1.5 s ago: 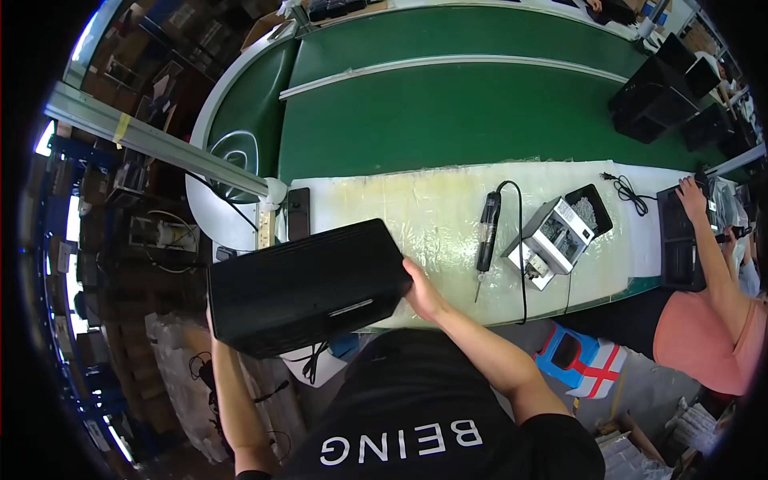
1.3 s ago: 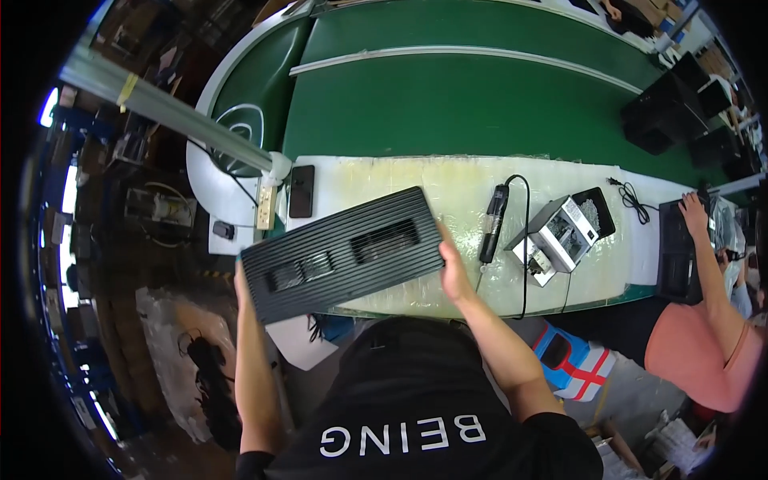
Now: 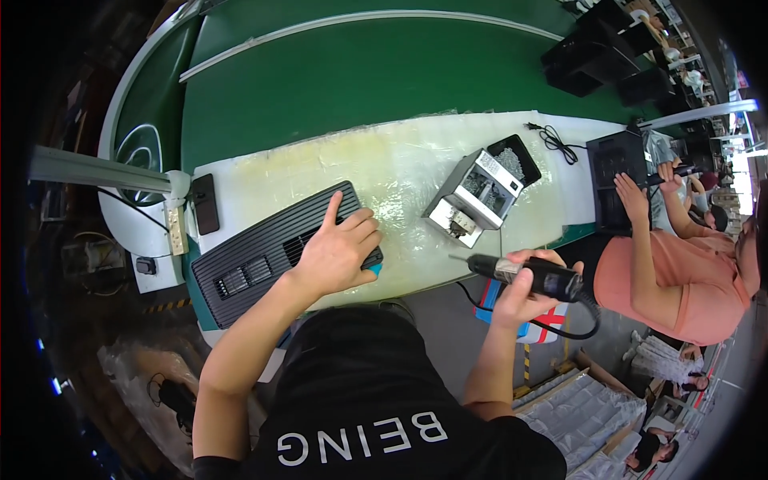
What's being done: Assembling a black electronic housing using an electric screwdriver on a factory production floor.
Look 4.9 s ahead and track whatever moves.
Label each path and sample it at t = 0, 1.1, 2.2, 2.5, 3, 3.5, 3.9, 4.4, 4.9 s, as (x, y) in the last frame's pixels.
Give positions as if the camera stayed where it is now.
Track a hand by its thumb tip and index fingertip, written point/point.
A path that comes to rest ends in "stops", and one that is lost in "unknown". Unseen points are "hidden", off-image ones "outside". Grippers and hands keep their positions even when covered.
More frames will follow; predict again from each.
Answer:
black ribbed electronic housing: (286, 253) (285, 256) (289, 263) (288, 258) (315, 240) (313, 248) (313, 252) (316, 250) (327, 235)
black corded electric screwdriver: (526, 275) (489, 288) (407, 304) (504, 311) (494, 253) (429, 369) (339, 338) (324, 346) (516, 279)
left hand: (372, 271)/(377, 237) (378, 272)/(379, 241) (383, 272)/(382, 245) (381, 272)/(384, 241) (385, 255)/(398, 212) (332, 300)/(327, 255) (340, 304)/(331, 257) (338, 300)/(331, 256) (339, 287)/(335, 246)
right hand: (526, 267)/(579, 260) (475, 292)/(531, 270) (378, 321)/(412, 260) (487, 343)/(519, 269) (484, 241)/(514, 235) (419, 420)/(513, 359) (322, 371)/(335, 317) (332, 354)/(305, 317) (515, 271)/(541, 262)

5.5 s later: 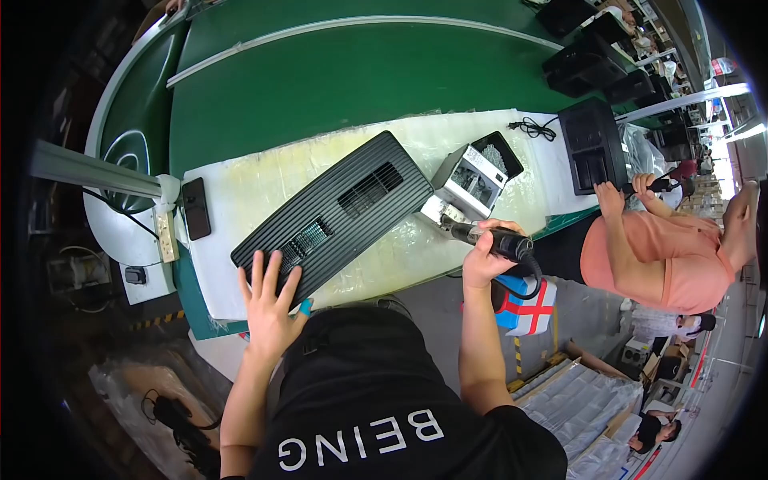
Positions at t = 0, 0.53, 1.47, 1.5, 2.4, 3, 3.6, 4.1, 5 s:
black ribbed electronic housing: (335, 217) (336, 222) (349, 228) (347, 228) (329, 230) (353, 219) (344, 213) (304, 233) (300, 271)
black corded electric screwdriver: (490, 240) (483, 261) (414, 364) (401, 367) (278, 374) (481, 238) (451, 234) (412, 255) (493, 229)
left hand: (300, 302)/(296, 269) (293, 313)/(272, 278) (304, 314)/(292, 280) (304, 312)/(292, 279) (304, 317)/(294, 279) (306, 310)/(265, 279) (291, 282)/(283, 270) (205, 274)/(199, 267) (362, 232)/(357, 208)
right hand: (486, 230)/(506, 225) (472, 255)/(499, 241) (414, 432)/(504, 360) (400, 440)/(475, 370) (268, 409)/(232, 367) (506, 237)/(507, 167) (446, 219)/(441, 211) (399, 250)/(388, 237) (485, 221)/(521, 209)

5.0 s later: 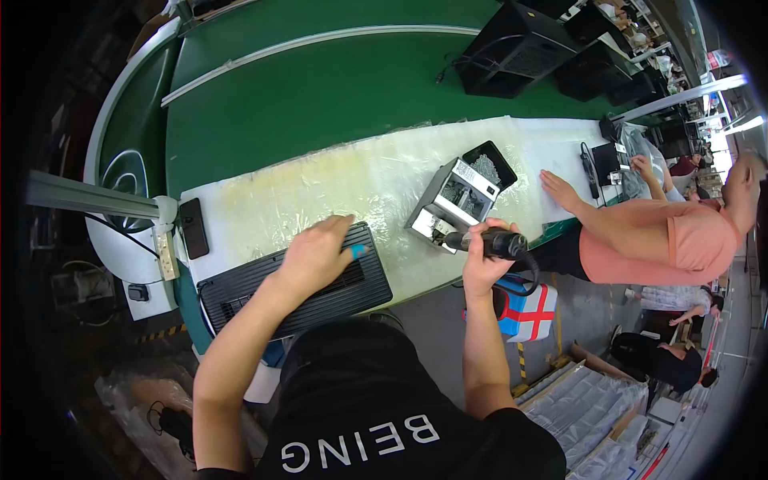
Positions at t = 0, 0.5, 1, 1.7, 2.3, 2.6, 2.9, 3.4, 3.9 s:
black ribbed electronic housing: (295, 288) (297, 285) (297, 286) (298, 285) (298, 285) (299, 282) (283, 258) (271, 238) (271, 238)
black corded electric screwdriver: (485, 242) (485, 265) (486, 266) (484, 270) (480, 274) (478, 271) (385, 236) (354, 201) (354, 201)
left hand: (353, 250)/(348, 226) (364, 242)/(362, 222) (365, 242)/(362, 222) (366, 241)/(363, 221) (365, 243)/(361, 222) (361, 243)/(359, 222) (298, 204)/(292, 185) (300, 190)/(301, 170) (437, 197)/(436, 191)
right hand: (476, 236)/(513, 222) (472, 253)/(499, 245) (473, 257)/(499, 249) (474, 262)/(500, 253) (465, 269)/(507, 258) (459, 269)/(498, 254) (372, 237)/(397, 213) (410, 237)/(411, 226) (496, 237)/(494, 225)

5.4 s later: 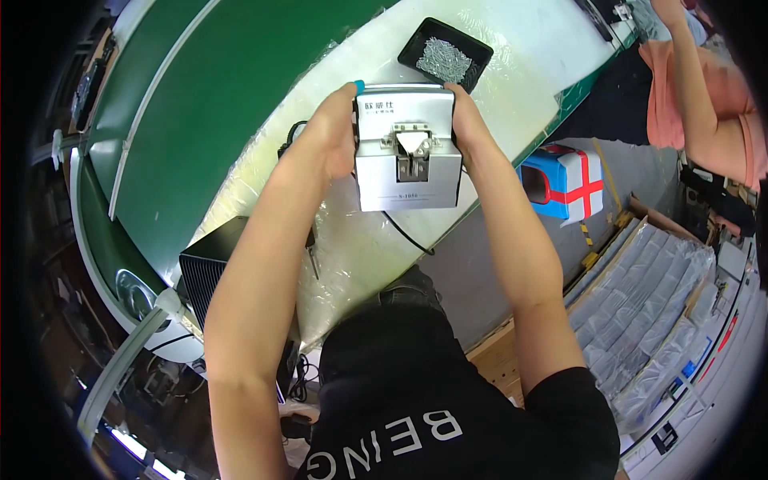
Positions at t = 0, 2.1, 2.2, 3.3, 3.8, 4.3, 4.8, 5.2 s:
black ribbed electronic housing: (228, 294) (228, 294) (228, 294) (250, 307) (272, 301) (284, 287) stops
black corded electric screwdriver: (300, 192) (300, 192) (300, 192) (307, 191) (490, 259) (486, 180) (470, 164) (532, 225)
silver screw feeder box: (407, 146) (422, 149) (422, 148) (408, 159) (408, 159) (430, 138) (406, 143) (395, 150)
left hand: (358, 86)/(389, 103) (341, 261)/(338, 232) (337, 264)/(335, 236) (205, 287)/(203, 283) (246, 270)/(236, 269) (394, 172)/(383, 133) (382, 170)/(380, 147) (263, 258)/(244, 245)
right hand: (448, 82)/(419, 91) (476, 127)/(452, 117) (479, 129)/(455, 118) (296, 181)/(312, 158) (467, 246)/(489, 195) (501, 139)/(478, 145) (478, 125)/(455, 131) (547, 206)/(537, 173)

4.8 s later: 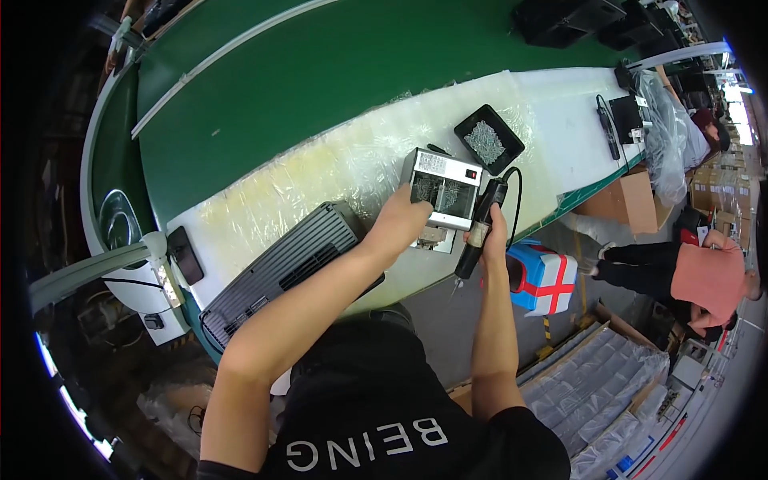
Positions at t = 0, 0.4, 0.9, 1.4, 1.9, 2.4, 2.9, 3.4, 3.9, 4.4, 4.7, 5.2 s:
black ribbed electronic housing: (286, 274) (290, 275) (297, 290) (298, 289) (299, 292) (297, 291) (297, 294) (297, 296) (303, 302) (302, 300) stops
black corded electric screwdriver: (479, 230) (523, 281) (457, 294) (449, 306) (457, 311) (462, 310) (460, 312) (453, 301) (398, 371) (267, 304) (276, 306) (482, 328)
left hand: (420, 209)/(421, 192) (294, 240)/(278, 222) (314, 259)/(302, 250) (314, 257)/(302, 248) (314, 258)/(302, 247) (313, 259)/(302, 247) (312, 260)/(302, 246) (313, 266)/(303, 245) (351, 257)/(356, 223) (351, 256)/(356, 226) (350, 256)/(356, 227) (295, 271)/(292, 246)
right hand: (495, 202)/(474, 202) (538, 266)/(535, 244) (455, 271)/(488, 250) (451, 284)/(483, 266) (452, 283)/(486, 267) (453, 286)/(485, 269) (454, 299)/(483, 274) (449, 288)/(484, 257) (441, 403)/(608, 301) (315, 321)/(437, 194) (322, 310)/(436, 181) (497, 314)/(567, 272)

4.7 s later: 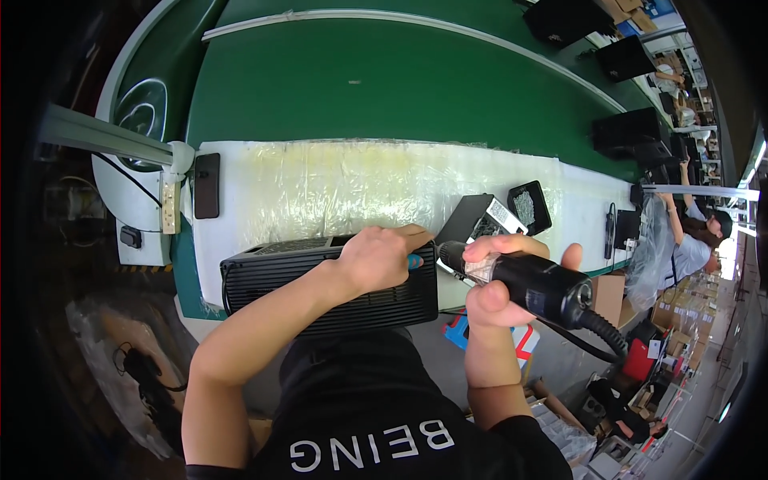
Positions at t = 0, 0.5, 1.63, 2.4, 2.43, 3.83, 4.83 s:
black ribbed electronic housing: (330, 283) (337, 286) (326, 289) (316, 288) (316, 288) (344, 284) (354, 246)
black corded electric screwdriver: (514, 277) (551, 329) (360, 345) (331, 290) (339, 286) (388, 425) (175, 290)
left hand: (416, 261)/(429, 238) (364, 255)/(371, 231) (324, 261)/(328, 243) (317, 264)/(323, 246) (316, 265)/(322, 246) (277, 279)/(271, 256) (262, 267)/(268, 240)
right hand: (496, 293)/(583, 235) (556, 331)/(592, 316) (345, 370)/(453, 287) (296, 307)/(351, 223) (300, 310)/(358, 216) (403, 476)/(508, 403) (181, 314)/(165, 247)

